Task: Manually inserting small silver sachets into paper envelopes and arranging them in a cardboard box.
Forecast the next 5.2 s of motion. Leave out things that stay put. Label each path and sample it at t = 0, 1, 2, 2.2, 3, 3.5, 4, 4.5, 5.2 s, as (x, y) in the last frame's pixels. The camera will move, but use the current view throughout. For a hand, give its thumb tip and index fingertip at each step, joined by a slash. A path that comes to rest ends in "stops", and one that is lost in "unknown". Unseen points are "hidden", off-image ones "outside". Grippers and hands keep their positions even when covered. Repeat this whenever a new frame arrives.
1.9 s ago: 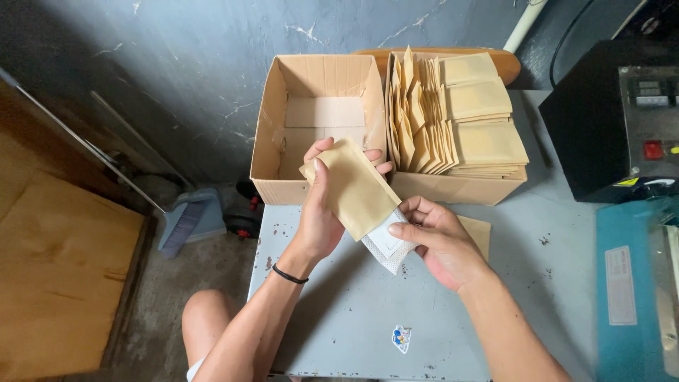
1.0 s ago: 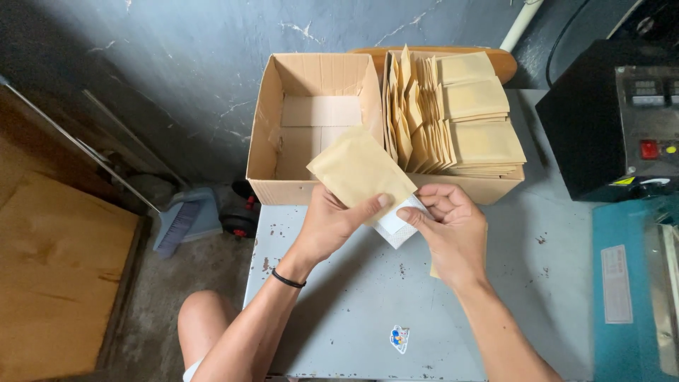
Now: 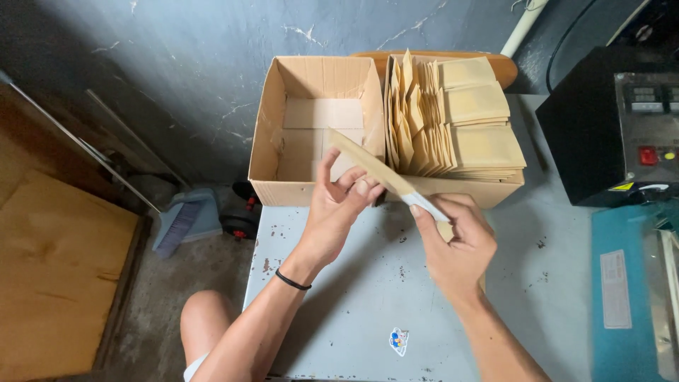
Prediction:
tan paper envelope: (369, 164) (344, 186) (342, 186) (341, 186) (358, 194) (396, 170) (393, 169) (394, 171) (399, 184)
small silver sachet: (424, 206) (369, 232) (355, 227) (350, 227) hidden hidden hidden hidden hidden
left hand: (365, 184)/(342, 150) (325, 164)/(323, 134) (322, 164)/(327, 138) (324, 163)/(329, 137) (355, 169)/(373, 154) (392, 206)/(389, 206) (389, 206)/(385, 216) (394, 206)/(393, 216) (411, 214)/(410, 223)
right hand: (418, 206)/(424, 198) (379, 228)/(371, 229) (371, 222)/(362, 219) (369, 219)/(361, 217) (398, 214)/(389, 218) (407, 203)/(401, 224) (405, 203)/(402, 227) (412, 199)/(410, 218) (408, 203)/(410, 218)

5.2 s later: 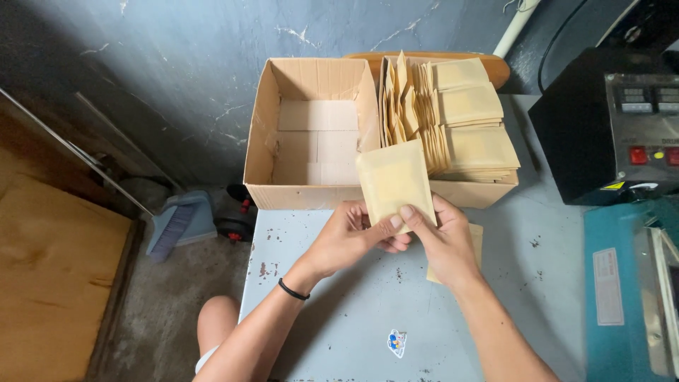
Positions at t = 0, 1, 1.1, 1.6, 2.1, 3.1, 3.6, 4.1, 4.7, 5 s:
tan paper envelope: (397, 187) (380, 222) (381, 224) (388, 226) (395, 231) (435, 100) (413, 111) hidden hidden hidden
left hand: (410, 218)/(409, 226) (384, 207)/(380, 213) (387, 205)/(382, 214) (388, 202)/(388, 211) (393, 201)/(388, 217) (390, 138)/(383, 114) (395, 153)/(395, 135) (394, 162)/(395, 143) (450, 267)/(444, 248) (439, 265)/(445, 244)
right hand: (406, 206)/(408, 221) (401, 214)/(409, 227) (402, 215)/(410, 230) (401, 222)/(412, 237) (410, 226)/(441, 238) (450, 105)/(458, 130) (413, 138)/(423, 151) (409, 131)/(412, 138) (455, 260)/(469, 229) (456, 259)/(473, 211)

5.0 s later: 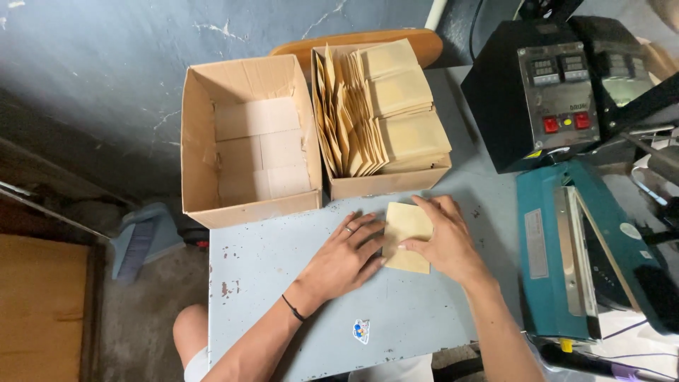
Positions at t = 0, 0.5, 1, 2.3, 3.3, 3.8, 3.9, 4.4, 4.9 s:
tan paper envelope: (407, 238) (390, 254) (408, 254) stops
small silver sachet: hidden hidden hidden (291, 222) (281, 210) (275, 212) (274, 211) (273, 209) (267, 198)
empty cardboard box: (253, 140) (253, 140) (253, 140) (261, 157) (259, 151) stops
left hand: (385, 259)/(389, 237) (374, 241)/(368, 213) (344, 200)/(346, 190) (274, 243)/(282, 236) (279, 226)/(276, 207) (273, 222)/(275, 207) (272, 222)/(273, 206) (281, 220)/(273, 216) (244, 194)/(237, 189)
right hand: (404, 246)/(414, 198) (396, 223)/(395, 232) (405, 190)/(396, 179) (307, 237)/(306, 226) (310, 216)/(302, 217) (301, 219)/(302, 217) (302, 216)/(304, 219) (295, 215)/(296, 210) (277, 222)/(285, 184)

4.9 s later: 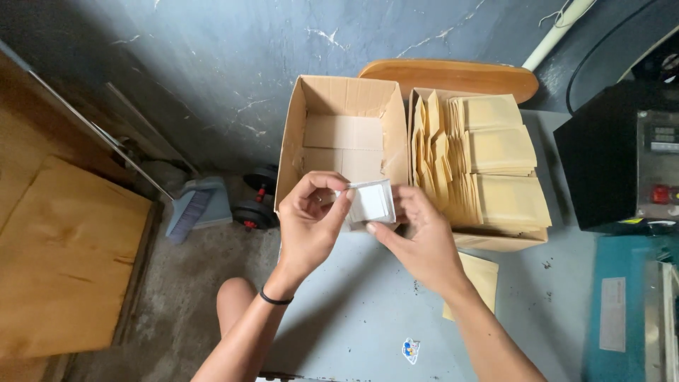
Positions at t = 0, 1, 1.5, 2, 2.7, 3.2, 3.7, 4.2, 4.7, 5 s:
tan paper envelope: (476, 284) (476, 284) (476, 284) (476, 284) (476, 284) (476, 284) (476, 292) (436, 290) (408, 216) (384, 190)
small silver sachet: (370, 203) (385, 280) (382, 285) (391, 276) (396, 282) (393, 279) stops
left hand: (350, 193)/(345, 188) (385, 263)/(384, 263) (380, 255)/(382, 262) (387, 294)/(380, 252) (388, 282)/(381, 262) (382, 274)/(364, 248) (427, 288)/(423, 272) (423, 291)/(414, 290) (341, 227)/(353, 236) (409, 236)/(398, 210)
right hand: (371, 226)/(384, 193) (399, 265)/(396, 256) (394, 268)/(393, 266) (398, 271)/(397, 254) (394, 274)/(396, 272) (447, 271)/(448, 267) (477, 297)/(497, 267) (450, 273)/(454, 266) (434, 227)/(432, 229) (398, 210)/(402, 200)

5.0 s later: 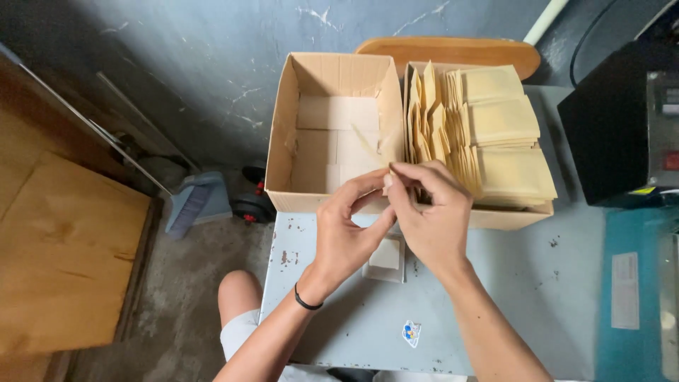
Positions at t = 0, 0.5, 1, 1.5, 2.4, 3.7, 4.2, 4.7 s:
tan paper envelope: (373, 152) (348, 150) (347, 144) (362, 139) (389, 164) (413, 145) (336, 171) (338, 186)
left hand: (403, 203)/(389, 175) (380, 192)/(372, 181) (378, 191)/(376, 189) (382, 193)/(379, 197) (337, 171)/(344, 173) (328, 166)/(334, 179) (327, 138)/(335, 126) (325, 144)/(345, 137)
right hand: (390, 176)/(393, 164) (384, 184)/(379, 174) (386, 188)/(379, 176) (393, 191)/(386, 179) (424, 184)/(420, 188) (445, 173)/(442, 191) (361, 201)/(374, 200) (361, 206)/(381, 210)

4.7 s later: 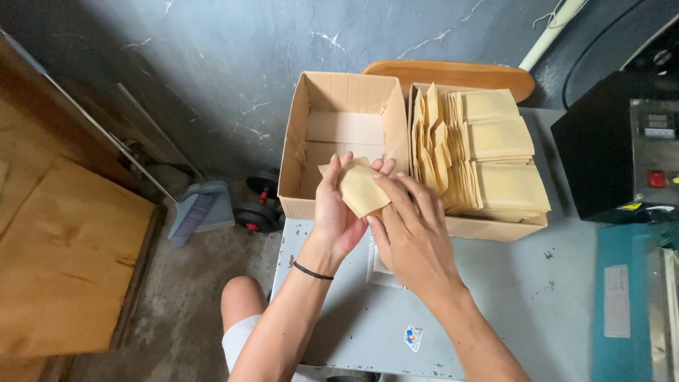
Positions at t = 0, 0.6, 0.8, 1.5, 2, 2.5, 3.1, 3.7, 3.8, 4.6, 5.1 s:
tan paper envelope: (360, 186) (360, 185) (363, 181) (351, 186) (349, 187) (345, 183) (326, 174) (335, 176) (337, 177) (344, 180) (349, 182)
small silver sachet: (382, 265) (382, 265) (382, 265) (388, 261) (389, 263) (381, 257) (390, 226) (393, 219) (393, 220) (388, 227) (387, 228)
left hand: (337, 154)/(355, 150) (353, 149)/(363, 150) (348, 151)/(348, 142) (326, 154)/(337, 140) (325, 155)/(337, 142) (318, 154)/(321, 138) (298, 151)/(295, 131) (312, 153)/(302, 129) (313, 153)/(304, 128) (321, 157)/(318, 132) (327, 159)/(325, 132)
right hand: (370, 211)/(389, 216) (367, 216)/(386, 217) (380, 215)/(388, 206) (375, 279)/(404, 242) (377, 285)/(404, 248) (384, 260)/(384, 253) (382, 212)/(375, 215) (385, 195)/(380, 209) (384, 197)/(377, 210) (385, 199)/(369, 214) (382, 214)/(372, 221)

